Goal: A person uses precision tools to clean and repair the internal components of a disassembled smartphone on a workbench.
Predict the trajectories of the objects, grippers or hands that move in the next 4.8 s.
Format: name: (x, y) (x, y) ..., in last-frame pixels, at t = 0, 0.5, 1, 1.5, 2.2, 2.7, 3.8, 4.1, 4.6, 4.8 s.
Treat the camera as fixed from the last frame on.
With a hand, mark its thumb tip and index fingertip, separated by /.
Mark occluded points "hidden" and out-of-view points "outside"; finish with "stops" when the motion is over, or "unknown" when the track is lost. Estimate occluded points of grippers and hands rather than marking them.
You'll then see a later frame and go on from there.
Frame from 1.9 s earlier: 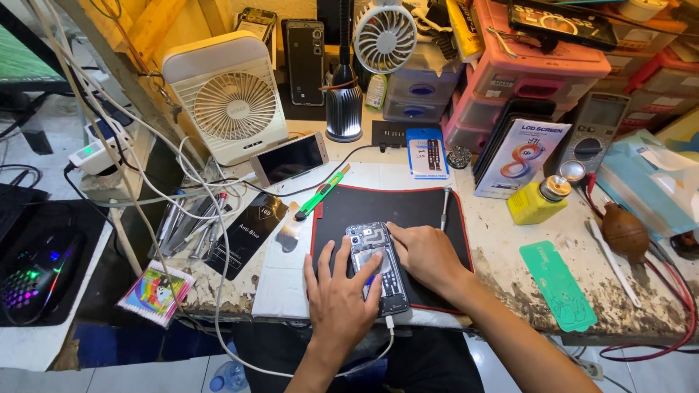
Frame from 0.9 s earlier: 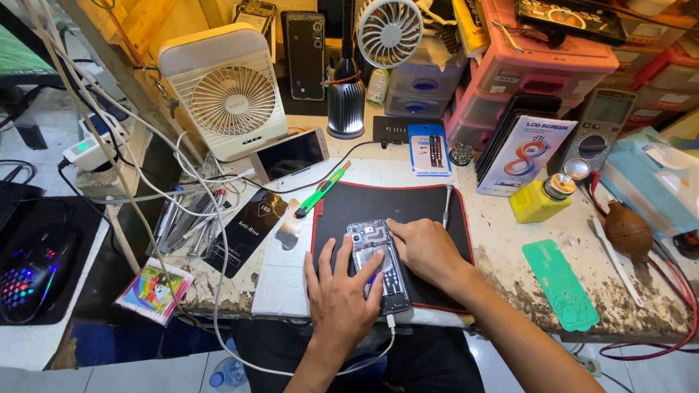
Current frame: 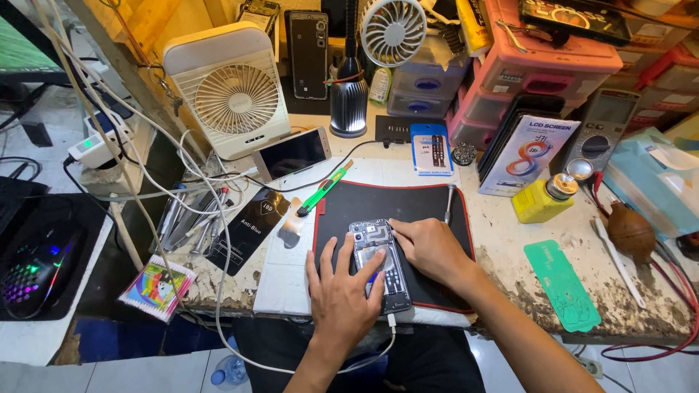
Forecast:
left hand: (383, 277)/(383, 252) (383, 277)/(383, 252) (383, 277)/(383, 252) (383, 277)/(384, 255) (384, 278)/(384, 253) (384, 278)/(385, 253) (375, 276)/(357, 242) (377, 275)/(356, 239) (371, 272)/(351, 243) (358, 272)/(345, 249)
right hand: (396, 234)/(388, 224) (396, 237)/(396, 245) (396, 238)/(402, 248) (399, 239)/(400, 245) (404, 240)/(392, 219) (398, 233)/(393, 217) (440, 242)/(447, 230) (463, 251)/(474, 234) (459, 251)/(461, 245) (459, 251)/(455, 249)

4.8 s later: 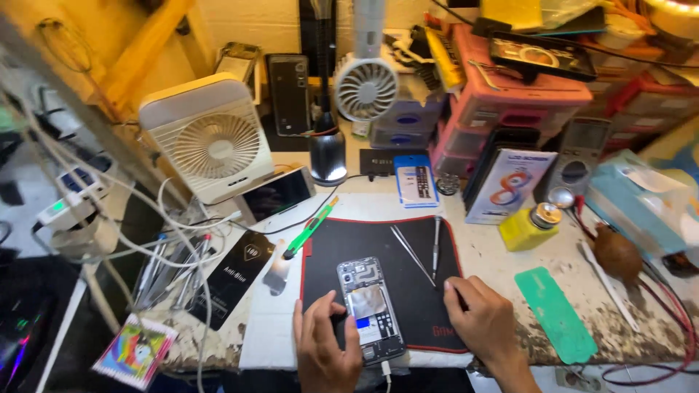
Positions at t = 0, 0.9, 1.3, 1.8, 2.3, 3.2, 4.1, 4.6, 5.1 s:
white toothbrush: (608, 286) (567, 252) (555, 251) (413, 272) (414, 278) (412, 286) (404, 273) stops
left hand: (349, 318)/(334, 296) (346, 327)/(346, 306) (355, 321)/(353, 295) (364, 299)/(361, 279) (365, 300)/(365, 280) (364, 303)/(363, 281) (359, 309)/(361, 282) unknown
right hand: (450, 287)/(447, 284) (571, 270)/(580, 264) (563, 271)/(559, 252) (415, 270)/(390, 247) (415, 275)/(392, 254) (403, 290)/(382, 262) (409, 283)/(387, 259) unknown

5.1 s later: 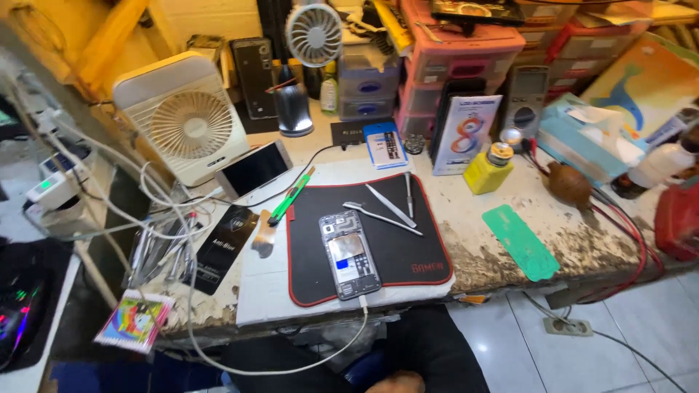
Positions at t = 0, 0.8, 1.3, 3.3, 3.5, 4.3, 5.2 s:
black smartphone with dark screen: hidden hidden hidden (427, 299) (414, 272) (353, 105) (352, 107)

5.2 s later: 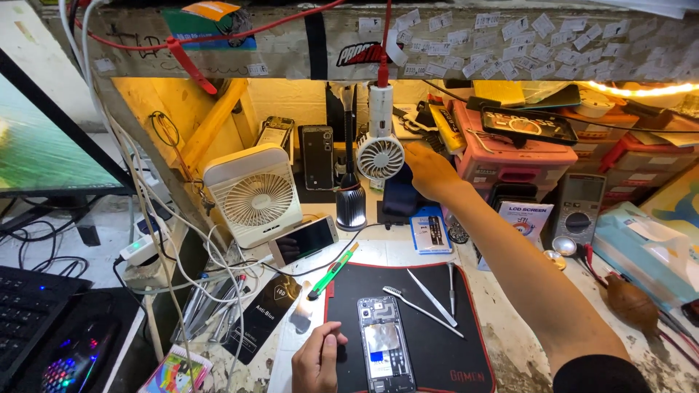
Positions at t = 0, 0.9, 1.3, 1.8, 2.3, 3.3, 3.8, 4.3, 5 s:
black smartphone with dark screen: (401, 191) (400, 191) (401, 188) (400, 190) (403, 190) (402, 190) (408, 184) (426, 188) (412, 183)
left hand: (329, 335)/(341, 326) (331, 334)/(337, 325) (334, 335)/(340, 326) (360, 312)/(351, 295) stops
right hand: (423, 170)/(398, 151) (408, 201)/(403, 174) (407, 205)/(413, 202) (410, 172)/(420, 190) (405, 198)/(422, 177) (410, 184)/(422, 185) (416, 184)/(419, 172) (433, 197)/(435, 177) (420, 186)/(421, 178)

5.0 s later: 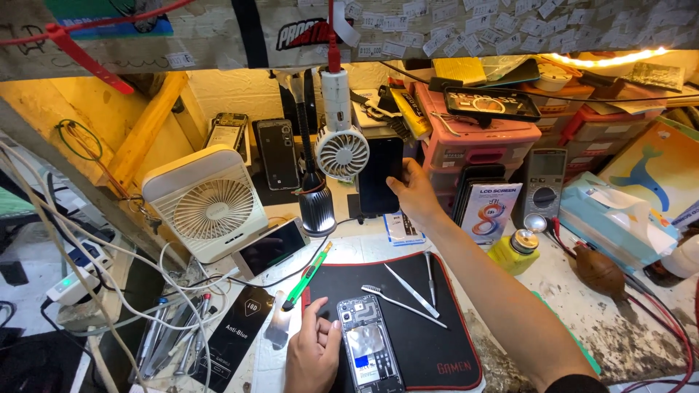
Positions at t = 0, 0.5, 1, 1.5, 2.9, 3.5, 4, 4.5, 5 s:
white toothbrush: (405, 307) (405, 307) (405, 307) (405, 307) (417, 297) (424, 270) stops
metal tweezers: (413, 291) (413, 291) (412, 289) (384, 289) (327, 339) (380, 301) (366, 351) (351, 337) (351, 332)
left hand: (336, 325)/(327, 302) (336, 325)/(330, 303) (337, 324)/(329, 304) (381, 339)/(357, 297) (333, 322)/(335, 334) (384, 330)/(380, 314) (374, 342)/(378, 350) (364, 335)/(368, 337) (360, 331)/(365, 334)
right hand: (388, 178)/(389, 169) (382, 177)/(383, 176) (391, 276)/(399, 272) (408, 264)/(407, 267) (407, 303)/(387, 262) (384, 301)/(377, 314) (372, 306)/(365, 293) stops

